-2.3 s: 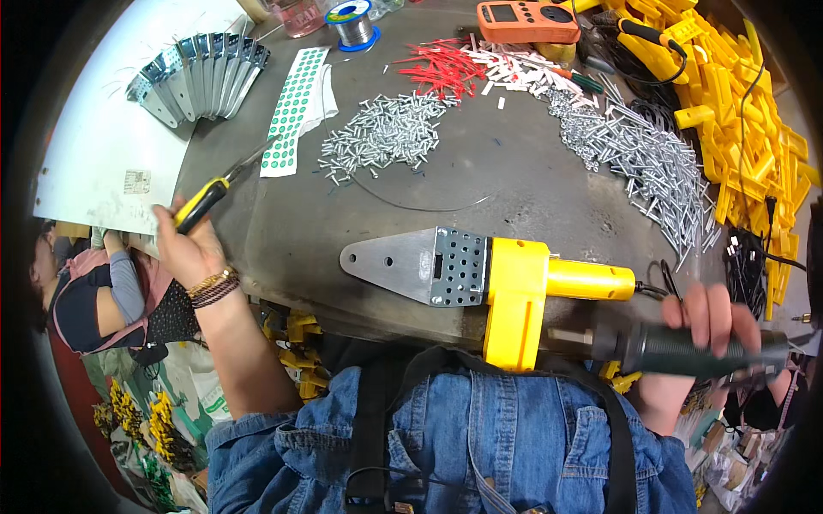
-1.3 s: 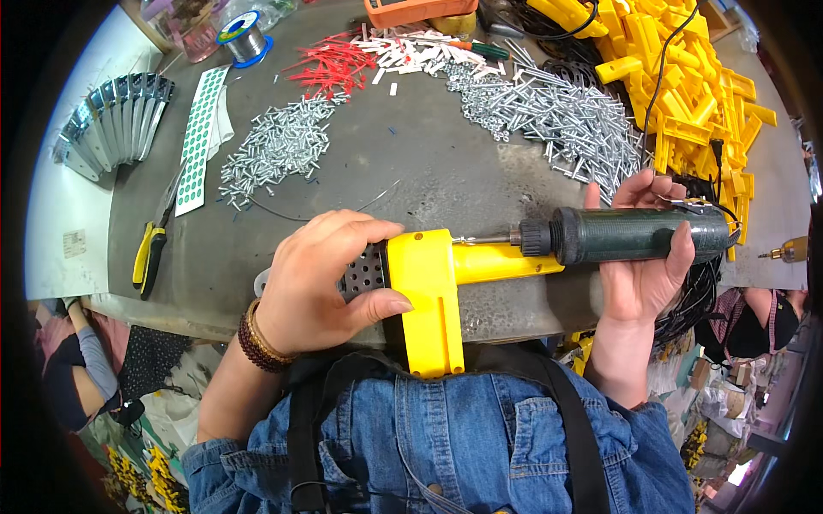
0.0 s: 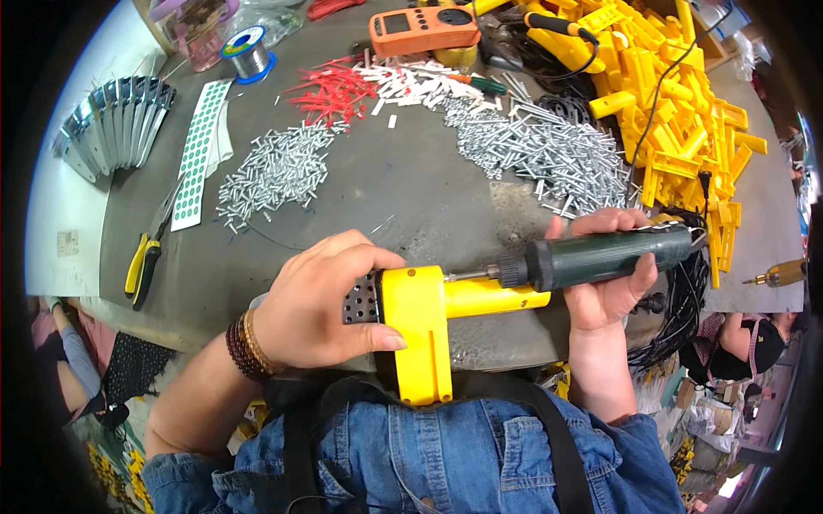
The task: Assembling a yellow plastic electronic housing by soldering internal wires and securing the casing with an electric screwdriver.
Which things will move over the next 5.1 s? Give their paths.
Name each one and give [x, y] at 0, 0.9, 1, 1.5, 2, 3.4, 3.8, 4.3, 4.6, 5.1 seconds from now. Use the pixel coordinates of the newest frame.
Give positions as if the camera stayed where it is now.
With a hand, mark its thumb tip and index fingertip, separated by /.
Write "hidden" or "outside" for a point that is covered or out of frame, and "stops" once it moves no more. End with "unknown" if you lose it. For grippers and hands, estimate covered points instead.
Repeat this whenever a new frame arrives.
dark green electric screwdriver: [594, 257] [601, 247] [602, 243] [591, 250] [589, 258] [592, 266] [595, 265] [593, 257] [591, 256] [638, 259]
corded yellow welder with metal plate: [411, 299] [438, 302] [438, 299] [428, 301] [429, 304] [409, 298] [407, 285] [408, 291] [407, 294] [413, 297]
left hand: [401, 348]/[391, 262] [391, 350]/[389, 272] [385, 350]/[395, 276] [373, 332]/[384, 275] [384, 337]/[402, 276] [356, 294]/[352, 285] [361, 296]/[352, 291] [362, 299]/[356, 283] [362, 293]/[359, 280] [372, 293]/[365, 278]
right hand: [650, 270]/[648, 222] [650, 264]/[647, 215] [650, 259]/[647, 204] [638, 264]/[639, 216] [648, 270]/[638, 207] [648, 288]/[646, 234] [652, 283]/[647, 230] [649, 271]/[644, 225] [646, 271]/[640, 223] [702, 324]/[703, 254]

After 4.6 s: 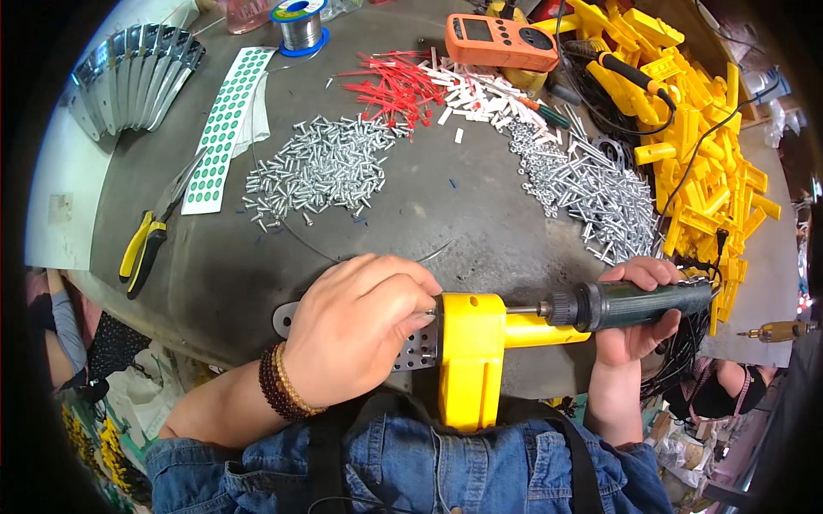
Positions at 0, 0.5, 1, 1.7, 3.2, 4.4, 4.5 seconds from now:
dark green electric screwdriver: [630, 305] [670, 307] [708, 238] [774, 164] hidden hidden hidden
corded yellow welder with metal plate: [469, 328] [474, 330] [473, 323] [459, 328] [257, 181] stops
left hand: [413, 318]/[418, 307] [426, 321]/[424, 305] [458, 352]/[443, 288] [436, 372]/[436, 293] [144, 211]/[133, 181] [465, 367]/[466, 345] [471, 369]/[473, 354]
right hand: [677, 327]/[676, 281] [721, 383]/[729, 324] [582, 498]/[566, 305] unknown

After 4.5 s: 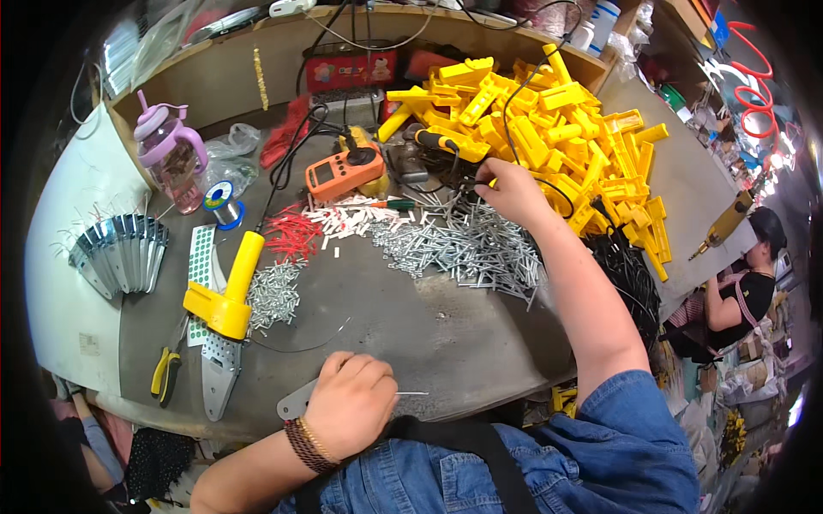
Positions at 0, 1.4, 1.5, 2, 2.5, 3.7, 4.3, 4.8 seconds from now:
perforated metal heating plate: [301, 402] [359, 399] [360, 398] [343, 401] stops
yellow plastic housing: hidden hidden hidden hidden [641, 192] [657, 189] [318, 349] [341, 367]
black plastic spacer: [476, 184] [383, 380] [382, 382] [376, 391] [373, 392] [382, 391] stops
left hand: [394, 398]/[389, 386] [399, 411]/[382, 354] [394, 409]/[382, 358] [385, 413]/[377, 365] [378, 416]/[375, 366] [371, 418]/[356, 360] [309, 375]/[306, 309] [328, 382]/[334, 333]
right hand: [483, 194]/[487, 185] [405, 391]/[399, 384] [399, 387]/[398, 382] [594, 222]/[584, 201] [648, 198]/[651, 173] [650, 192]/[650, 172] [545, 300]/[542, 291] [542, 302]/[541, 295]

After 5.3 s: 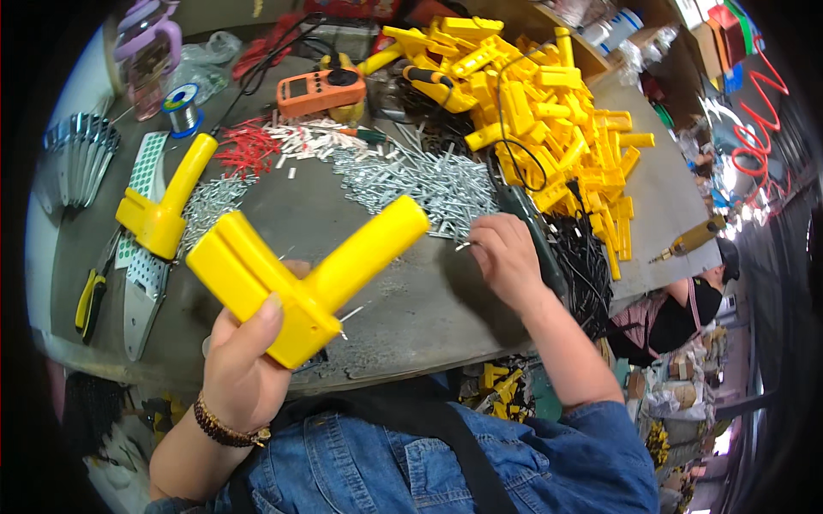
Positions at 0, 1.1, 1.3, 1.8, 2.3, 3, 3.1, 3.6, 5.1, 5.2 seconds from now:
dark green electric screwdriver: [534, 231] [534, 231] [534, 231] [534, 231] [534, 231] [534, 231] [534, 231] [534, 231] [502, 321] [504, 323]
perforated metal heating plate: [269, 346] [269, 346] [269, 346] [269, 346] [269, 346] [267, 347] [264, 351] [240, 344] stops
yellow plastic housing: [296, 308] [322, 281] [323, 285] [332, 295] [328, 298] [365, 316] [357, 319] [350, 314] [353, 319] [354, 321]
long silver screws: [464, 245] [319, 289] [317, 318] [331, 323] hidden hidden hidden hidden hidden hidden
left hand: [272, 302]/[293, 264] [297, 331]/[294, 269] [323, 346]/[312, 275] [333, 353]/[325, 282] [321, 343]/[324, 278] [336, 370]/[324, 287] [337, 372]/[321, 281] [365, 363]/[361, 295] [367, 350]/[362, 306] [367, 350]/[362, 307]
right hand: [473, 253]/[470, 243] [375, 312]/[333, 278] [374, 331]/[335, 302] [383, 330]/[347, 317] [399, 303]/[360, 285] [414, 338]/[390, 308] [406, 344]/[383, 312] [412, 330]/[396, 302] [540, 319]/[535, 277] [545, 320]/[539, 276]

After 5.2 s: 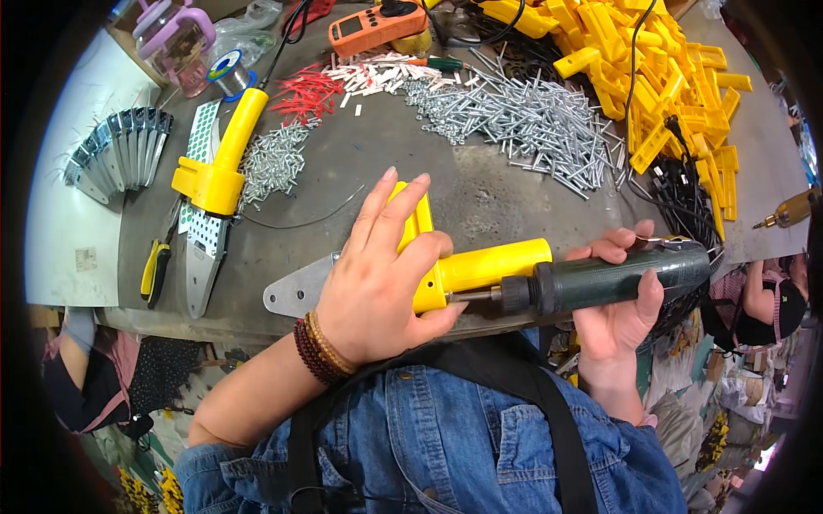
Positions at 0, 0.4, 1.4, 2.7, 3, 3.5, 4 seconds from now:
dark green electric screwdriver: [607, 280] [615, 277] [600, 274] [586, 280] [585, 283] [584, 294] [590, 287]
perforated metal heating plate: [309, 289] [305, 290] [326, 297] [333, 287] stops
yellow plastic housing: [436, 266] [435, 267] [419, 268] [430, 262] [427, 264] stops
black plastic spacer: hidden hidden [378, 289] [392, 280] [388, 277] stops
left hand: [444, 301]/[439, 250] [442, 301]/[439, 251] [413, 123]/[408, 122] [373, 318]/[360, 303] [380, 315]/[363, 311] stops
right hand: [653, 281]/[649, 225] [662, 280]/[657, 225] [639, 301]/[624, 226] [637, 301]/[634, 242] [638, 312]/[639, 251] [643, 339]/[653, 272] [636, 325]/[636, 282]

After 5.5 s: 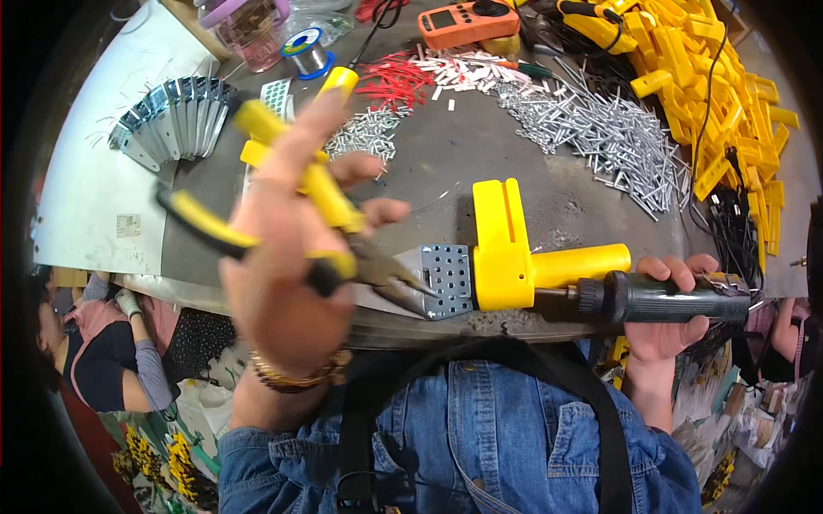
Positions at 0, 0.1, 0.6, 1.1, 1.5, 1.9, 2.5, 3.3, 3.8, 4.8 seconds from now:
yellow and black pliers: [328, 238] [350, 231] [402, 182] [152, 243] [182, 259] stops
dark green electric screwdriver: [669, 298] [663, 301] [657, 305] [688, 306] [694, 290] [679, 258] [676, 255] [674, 257] [669, 258] [667, 253]
perforated metal heating plate: [418, 281] [418, 281] [418, 281] [418, 281] [418, 281] [440, 290] [406, 291] [418, 288] [421, 288] [443, 279]
yellow plastic housing: [511, 263] [511, 263] [511, 263] [511, 263] [511, 263] [503, 269] [487, 275] [515, 279] [519, 279] [540, 265]
black plastic spacer: [472, 278] [472, 278] [472, 278] [472, 278] [472, 278] [472, 278] [472, 278] [450, 277] [453, 283] hidden
left hand: [217, 192]/[314, 108] [357, 178]/[381, 105] [453, 138]/[435, 93] [133, 234]/[135, 230] [261, 221]/[234, 178] [466, 268]/[461, 180] [499, 133]/[497, 129] [441, 277]/[440, 266] [447, 276]/[443, 265] [459, 275]/[463, 263]
right hand: [701, 341]/[711, 263] [700, 343]/[708, 262] [694, 355]/[702, 299] [726, 365]/[723, 291] [744, 320]/[747, 231] [722, 269]/[722, 202] [742, 278]/[719, 194] [737, 274]/[723, 208] [727, 266]/[717, 216] [701, 260]/[702, 205]

